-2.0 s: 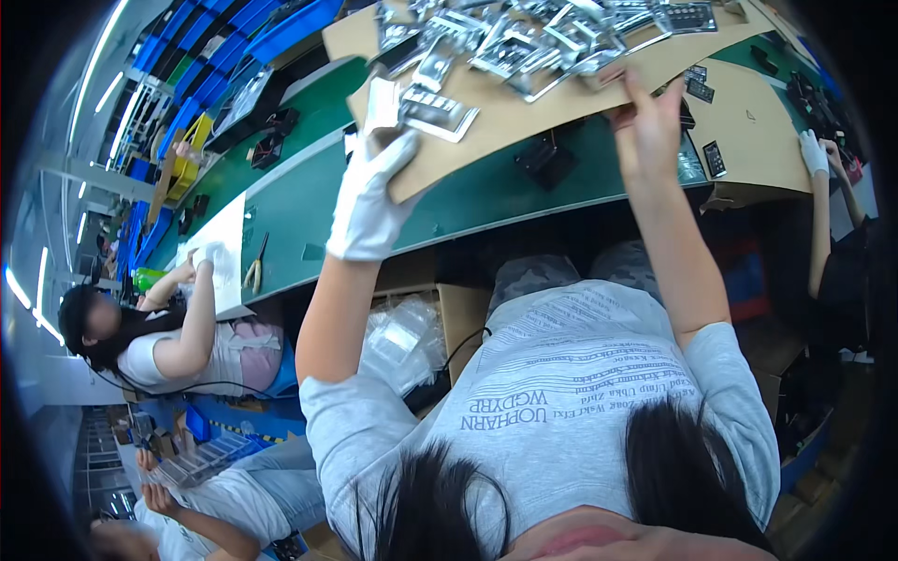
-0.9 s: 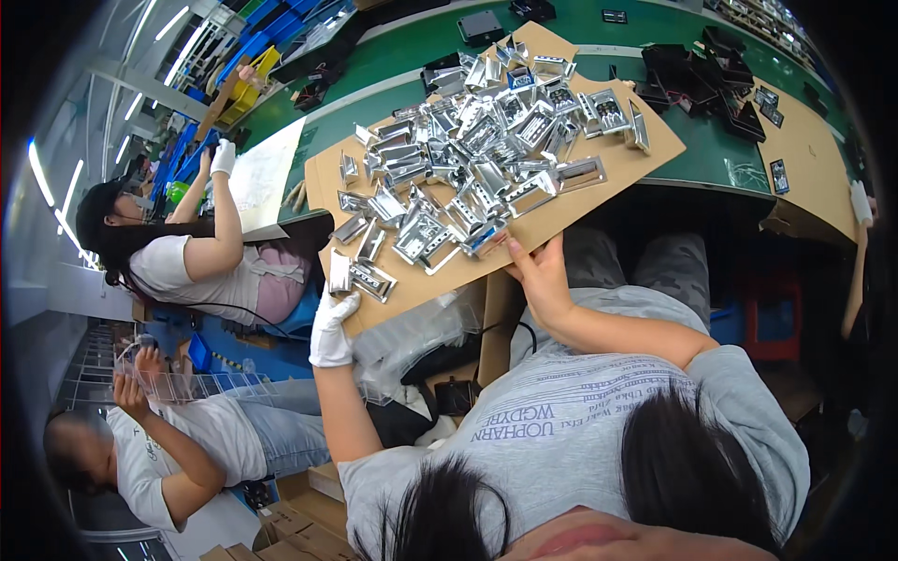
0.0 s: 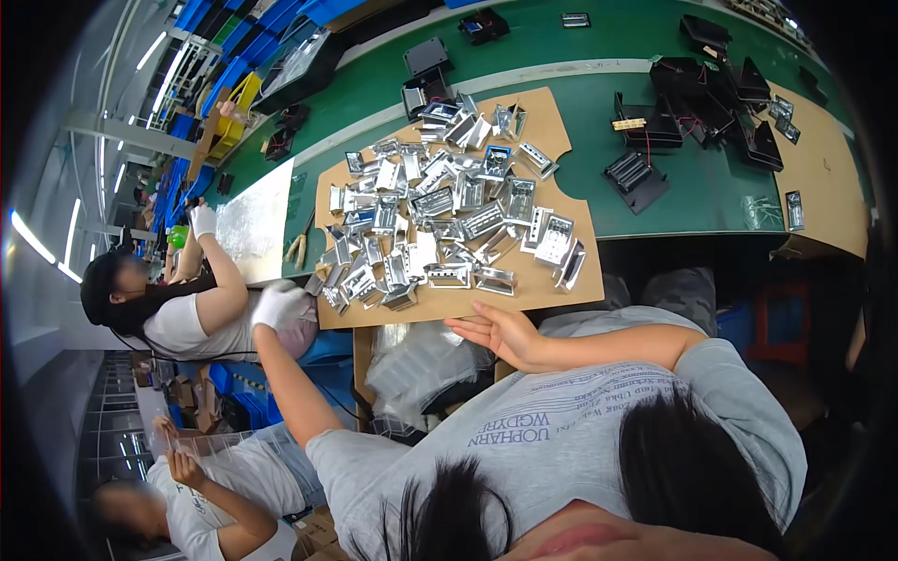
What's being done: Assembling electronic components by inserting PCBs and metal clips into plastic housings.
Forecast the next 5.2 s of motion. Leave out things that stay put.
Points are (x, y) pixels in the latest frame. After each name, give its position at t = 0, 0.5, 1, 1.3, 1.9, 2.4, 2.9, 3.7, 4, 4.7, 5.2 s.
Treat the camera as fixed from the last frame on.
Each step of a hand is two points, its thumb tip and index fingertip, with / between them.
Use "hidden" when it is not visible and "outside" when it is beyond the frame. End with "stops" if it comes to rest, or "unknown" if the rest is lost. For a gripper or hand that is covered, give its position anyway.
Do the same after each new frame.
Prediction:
cardboard sheet piled with silver reflectors: (449, 210) (464, 208) (457, 195) (453, 184) stops
black housing with fitted reflector: (425, 95) (435, 97) (384, 62) (393, 90) (583, 153) (614, 146) (584, 84) (593, 95) stops
black housing with red wires: (427, 58) (427, 58) (427, 58) (427, 58) (427, 58) (380, 24) (538, 62) (710, 227) (735, 276) (722, 349) (700, 492)
black housing with wired circuit board: (704, 35) (704, 35) (704, 35) (704, 35) (704, 35) (704, 35) (704, 35) (704, 35) outside (563, 43) (529, 53)
left hand: (291, 244)/(286, 231) (444, 77)/(396, 79) (379, 41)/(340, 54) (392, 61)/(380, 51) (367, 65)/(331, 74) (340, 74)/(342, 76) (443, 91)/(464, 94) (571, 30)/(553, 10) (551, 39)/(526, 16) (730, 147)/(731, 151) (657, 74)/(656, 75)
right hand: (473, 303)/(457, 308) (477, 310)/(460, 317) (468, 289)/(452, 298) (500, 336)/(484, 342) (635, 146)/(584, 137) (668, 145)/(624, 131) (589, 99)/(575, 65) (744, 215)/(748, 183) (767, 264)/(774, 242) (749, 344)/(751, 317) (705, 469)/(710, 458)

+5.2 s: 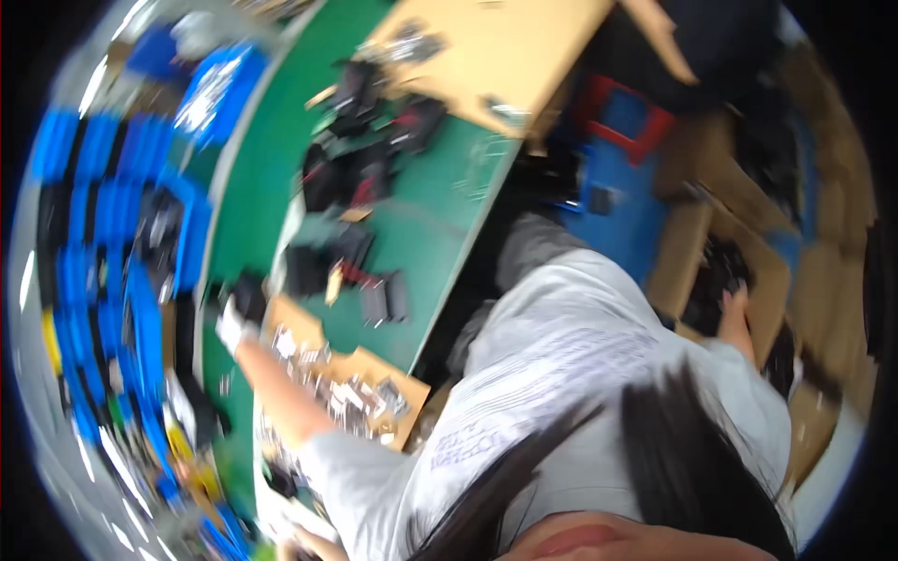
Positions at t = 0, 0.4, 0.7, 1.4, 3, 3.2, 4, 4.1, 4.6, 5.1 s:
black housing with wired circuit board: (248, 295) (255, 310) (255, 310) (248, 399) (268, 468) (247, 461) (373, 364) (383, 351) (444, 333) (703, 256)
black housing with green circuit board: hidden (218, 332) (206, 356) (203, 338) (699, 182) (728, 231) hidden hidden hidden hidden
black housing with wired circuit board: hidden (282, 490) (282, 490) (282, 490) hidden hidden (286, 391) (292, 384) (340, 374) (696, 280)
left hand: (316, 159)/(319, 155) (226, 323)/(227, 320) (211, 366)/(210, 366) (244, 427)/(239, 417) (302, 475)/(291, 467) (323, 453)/(309, 444) (343, 393)/(323, 374) (353, 380)/(334, 357) (414, 353)/(391, 326) (353, 374)/(328, 357)
right hand: (705, 281)/(700, 269) (461, 230)/(444, 229) (239, 311)/(231, 289) (189, 321)/(207, 344) (719, 173)/(680, 144) (742, 232)/(724, 205) (613, 174)/(600, 163) (539, 211)/(519, 185) (388, 315)/(361, 288) (589, 203)/(573, 195)

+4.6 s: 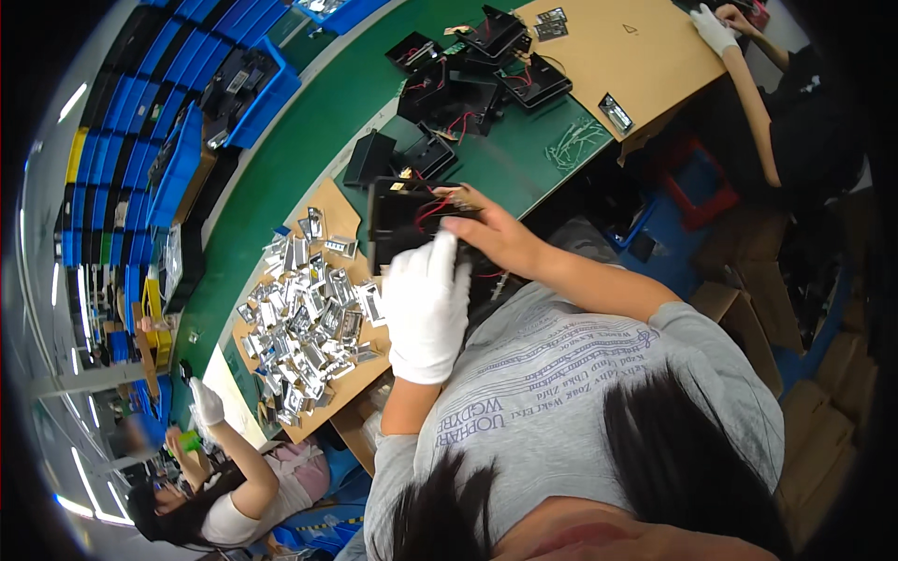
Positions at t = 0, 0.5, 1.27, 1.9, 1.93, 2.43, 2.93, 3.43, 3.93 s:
black housing with fitted reflector: (369, 160) (369, 160) (369, 160) (369, 160) (369, 160) (369, 160) (373, 167) (388, 126) (362, 164)
black housing with wired circuit board: (477, 280) (723, 328) hidden hidden hidden hidden hidden hidden hidden
black housing with wired circuit board: (414, 222) (724, 326) hidden hidden hidden hidden hidden hidden hidden
black housing with LED board and battery cover: (425, 158) (425, 158) (425, 158) (422, 188) (422, 186) (436, 204) (418, 215) stops
left hand: (454, 274)/(450, 234) (388, 266)/(374, 235) (427, 307)/(405, 281) (451, 326)/(434, 299) (447, 324)/(431, 299) (483, 267)/(436, 231) (485, 256)/(440, 230) (456, 262)/(440, 233) (439, 264)/(424, 240)
right hand: (447, 228)/(430, 196) (650, 228)/(638, 217) (671, 251)/(667, 236) (445, 167)/(431, 161) (447, 168)/(434, 162) (466, 220)/(462, 208) (386, 177)/(371, 148) (386, 100)/(370, 121) (368, 136)/(366, 148)

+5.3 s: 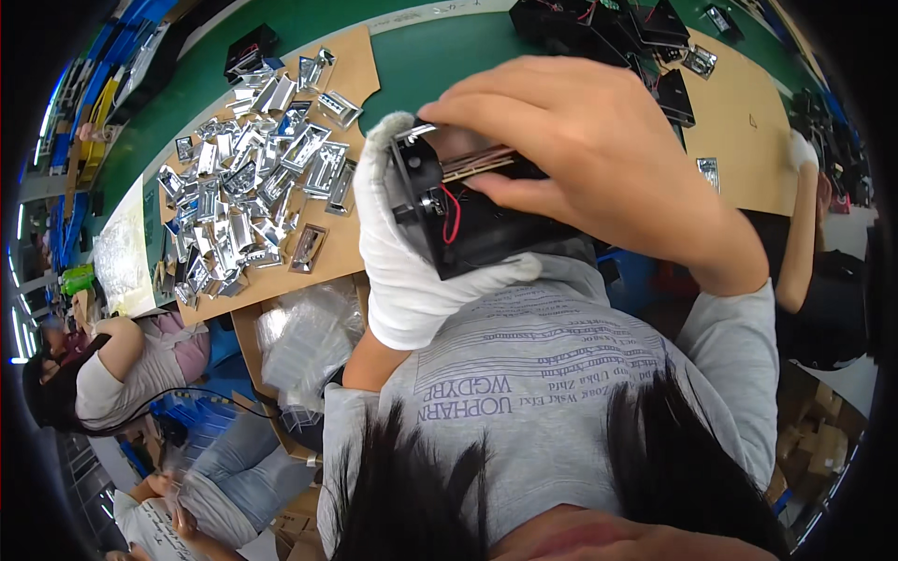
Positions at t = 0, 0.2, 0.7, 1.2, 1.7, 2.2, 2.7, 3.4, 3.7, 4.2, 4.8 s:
black housing with fitted reflector: (477, 196) (458, 209) (433, 234) (456, 207) (500, 219) (504, 242) (473, 213) outside (297, 5) stops
left hand: (537, 264)/(382, 111) (525, 272)/(378, 123) (506, 283)/(367, 158) (437, 263)/(423, 152) (494, 293)/(435, 185) (496, 269)/(463, 227) (471, 232)/(401, 166) (426, 207)/(397, 160) (453, 207)/(432, 156) (490, 234)/(483, 178) (600, 235)/(646, 174)
right hand: (513, 167)/(434, 98) (511, 174)/(428, 118) (504, 182)/(439, 140) (484, 189)/(430, 130) (511, 237)/(489, 156) (518, 253)/(516, 223) (504, 207)/(489, 161) outside unknown

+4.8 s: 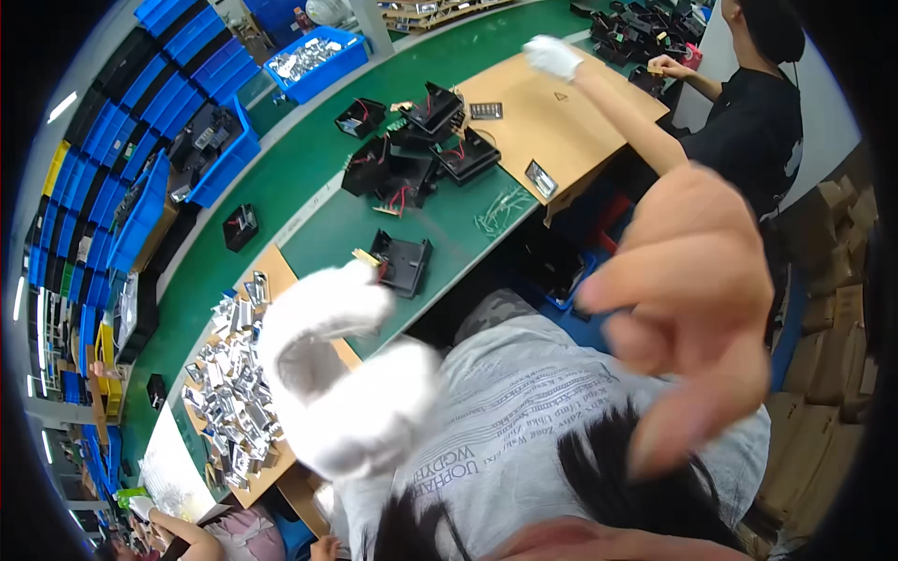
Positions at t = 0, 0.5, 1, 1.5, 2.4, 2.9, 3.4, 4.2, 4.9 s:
black housing with LED board and battery cover: (397, 264) (397, 264) (397, 264) (397, 264) (392, 270) (391, 278) (388, 274) (386, 280) (393, 273)
silver reflector clip: hidden hidden hidden hidden hidden (302, 366) (335, 262) (357, 259) (362, 242)
left hand: (431, 284)/(402, 234) (346, 395)/(321, 376) (393, 340)/(376, 327) (401, 330)/(380, 307) (405, 328)/(357, 302) (311, 375)/(299, 370) (312, 267)/(324, 271) (346, 265)/(359, 269) (371, 264)/(356, 238)
right hand: (562, 457)/(520, 431) (742, 530)/(718, 547) (397, 160)/(372, 152) (345, 135)/(336, 135) (427, 278)/(408, 259) (385, 258)/(375, 245) (385, 259)/(380, 256) (389, 255)/(387, 253) (387, 252)/(391, 238)

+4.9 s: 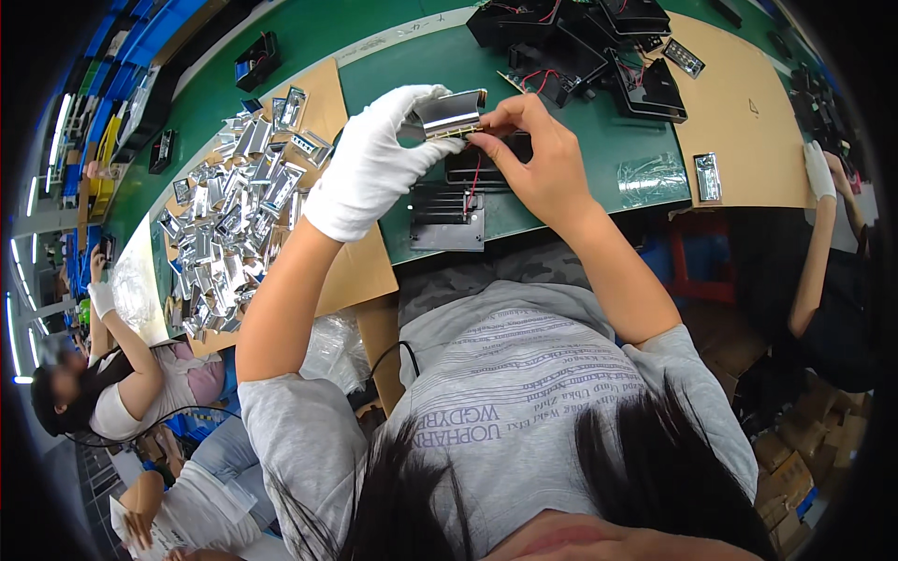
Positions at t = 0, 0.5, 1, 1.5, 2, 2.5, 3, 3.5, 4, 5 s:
black housing with LED board and battery cover: (474, 171) (475, 172) (481, 162) (482, 159) (484, 160) (485, 165) (483, 164) (484, 165) (479, 159) (319, 24)
silver reflector clip: (452, 112) (477, 120) (487, 114) (491, 108) (487, 104) (490, 114) (495, 117) (500, 116) (486, 116) hidden
left hand: (450, 147)/(444, 103) (465, 146)/(472, 98) (476, 134)/(479, 86) (487, 138)/(477, 91) (481, 133)/(471, 88) (471, 131)/(479, 90) (480, 127)/(479, 99) (479, 130)/(472, 109) (450, 96)/(455, 76) (297, 40)/(294, 33)
right hand: (479, 140)/(496, 128) (496, 145)/(508, 114) (507, 185)/(526, 88) (509, 192)/(528, 86) (507, 191)/(523, 86) (510, 192)/(522, 91) (509, 190)/(522, 92) (509, 190)/(517, 92) (509, 186)/(516, 94) (520, 162)/(510, 141)

